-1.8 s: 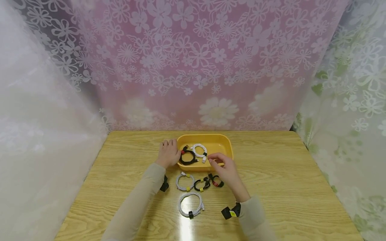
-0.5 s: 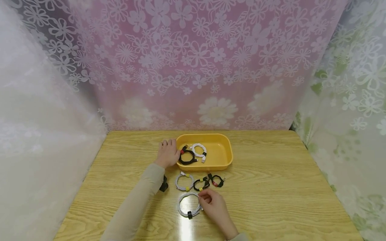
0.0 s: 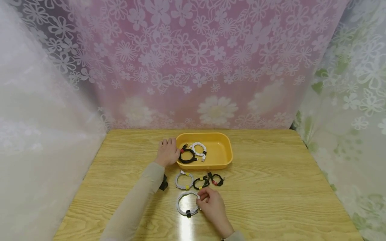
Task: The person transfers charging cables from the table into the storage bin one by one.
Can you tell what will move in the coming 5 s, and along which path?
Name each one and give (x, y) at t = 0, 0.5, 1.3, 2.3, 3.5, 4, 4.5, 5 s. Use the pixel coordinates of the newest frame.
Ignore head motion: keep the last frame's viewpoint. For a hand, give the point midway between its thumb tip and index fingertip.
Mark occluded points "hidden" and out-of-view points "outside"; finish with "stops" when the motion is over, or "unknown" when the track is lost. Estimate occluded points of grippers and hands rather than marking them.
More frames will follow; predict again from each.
large white coiled cable with black strap: (189, 204) (190, 206) (194, 206) (200, 194) (211, 168) (214, 155) (216, 148) (215, 147)
right hand: (202, 197) (203, 197) (206, 195) (212, 183) (223, 158) (226, 146) (225, 140) (225, 139)

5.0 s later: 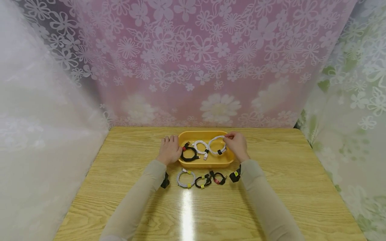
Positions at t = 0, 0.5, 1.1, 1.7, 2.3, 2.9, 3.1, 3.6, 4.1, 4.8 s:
right hand: (227, 138) (226, 139) (226, 139) (225, 139) (228, 137) (227, 137) (226, 138) (214, 149) (204, 161) (196, 171)

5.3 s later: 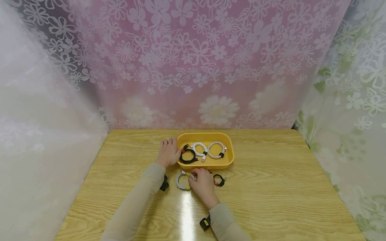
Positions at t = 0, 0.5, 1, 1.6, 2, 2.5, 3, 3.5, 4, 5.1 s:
light gray coiled cable with yellow ties: (185, 181) (184, 183) (181, 182) (179, 183) (179, 182) (180, 181) (183, 179) (186, 177) (189, 174) (198, 160)
right hand: (194, 175) (193, 177) (193, 178) (191, 178) (191, 177) (191, 177) (194, 175) (199, 172) (202, 170) (210, 156)

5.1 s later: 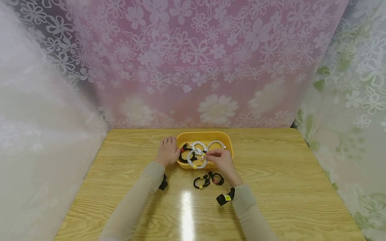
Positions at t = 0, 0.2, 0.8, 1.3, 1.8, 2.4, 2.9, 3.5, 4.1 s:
light gray coiled cable with yellow ties: (197, 159) (199, 156) (201, 152) (201, 155) stops

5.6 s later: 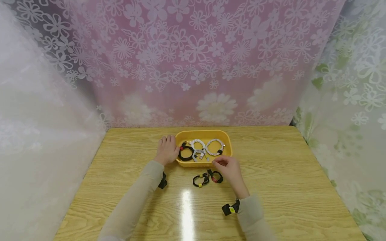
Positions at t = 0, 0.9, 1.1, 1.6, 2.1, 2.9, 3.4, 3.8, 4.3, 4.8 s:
black coiled cable with yellow ties: (201, 180) (201, 180) (201, 180) (199, 180) (200, 184) (201, 187) (202, 184) (205, 177) (208, 171) (213, 160)
right hand: (216, 163) (212, 181) (211, 180) (210, 179) (210, 182) (211, 183) (212, 180) (216, 173) (218, 167) (223, 157)

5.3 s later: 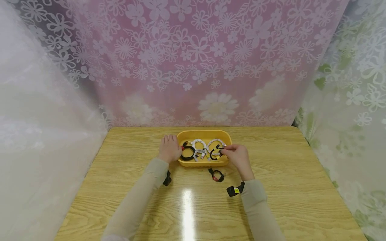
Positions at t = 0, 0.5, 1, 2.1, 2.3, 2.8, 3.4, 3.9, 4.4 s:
right hand: (226, 149) (225, 149) (225, 152) (225, 158) (224, 156) (225, 154) (227, 151) (231, 157) (230, 167)

